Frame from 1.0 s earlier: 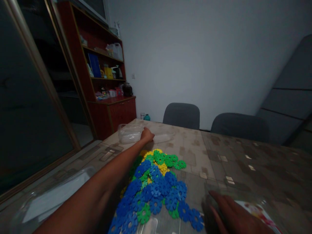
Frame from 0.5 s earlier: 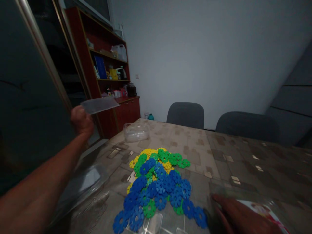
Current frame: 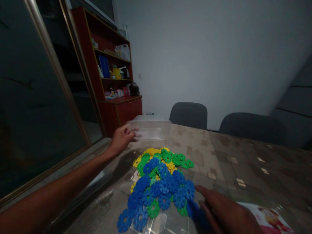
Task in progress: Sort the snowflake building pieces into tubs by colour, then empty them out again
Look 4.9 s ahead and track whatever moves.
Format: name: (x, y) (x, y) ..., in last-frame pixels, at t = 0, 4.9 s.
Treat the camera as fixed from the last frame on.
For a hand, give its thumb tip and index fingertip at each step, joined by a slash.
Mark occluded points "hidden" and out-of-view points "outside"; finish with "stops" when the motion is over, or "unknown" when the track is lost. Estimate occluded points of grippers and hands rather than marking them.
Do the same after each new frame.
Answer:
empty clear plastic tub: (150, 129) (160, 134)
clear tub for lime green pieces: (261, 222) (176, 233)
clear lid with pink label: (264, 216) (177, 231)
left hand: (136, 131)/(128, 133) (173, 215)/(173, 202)

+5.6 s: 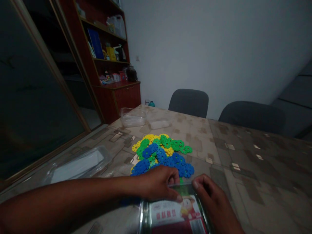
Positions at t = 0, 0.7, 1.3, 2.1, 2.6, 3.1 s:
clear lid with pink label: (174, 211) (177, 205) (175, 210) (175, 207) (179, 211) (182, 209)
left hand: (181, 201)/(176, 188) (159, 182)/(160, 177) (161, 186)/(160, 180) (165, 184)/(162, 184) (166, 181)/(166, 183) (177, 174)/(174, 181)
right hand: (194, 181)/(195, 193) (179, 178)/(180, 186) (181, 186)/(181, 189) (181, 186)/(184, 190) (180, 188)/(190, 194) (182, 186)/(193, 198)

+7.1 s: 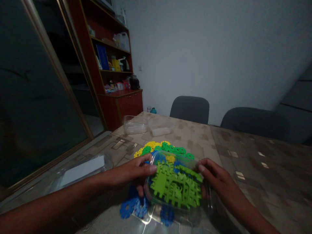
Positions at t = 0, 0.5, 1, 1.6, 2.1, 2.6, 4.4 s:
clear tub for lime green pieces: (176, 182) (162, 148) (163, 145) (157, 136) (155, 121) (159, 126) (161, 124)
bunch of lime green building pieces: (176, 185) (155, 140) (161, 148) (164, 156) stops
left hand: (158, 169)/(156, 169) (147, 140)/(143, 127) (146, 147)/(144, 128) (145, 147)/(145, 129) (145, 119)/(143, 121) (154, 116)/(153, 117) (186, 219)/(190, 204)
right hand: (199, 165)/(197, 172) (186, 161)/(184, 157) (185, 164)/(184, 159) (190, 160)/(186, 158) (192, 165)/(189, 165) (200, 151)/(197, 147) unknown

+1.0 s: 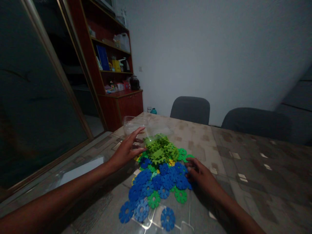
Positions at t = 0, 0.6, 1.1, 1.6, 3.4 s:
clear tub for lime green pieces: (164, 146) (158, 137) (155, 121) (160, 127) (162, 125)
bunch of lime green building pieces: (161, 150) (165, 158) stops
left hand: (146, 148)/(144, 129) (146, 149)/(145, 130) (145, 120)/(144, 121) (155, 117)/(154, 118) (188, 224)/(192, 208)
right hand: (186, 165)/(185, 161) (191, 162)/(187, 160) (194, 167)/(190, 167) (202, 152)/(199, 148) unknown

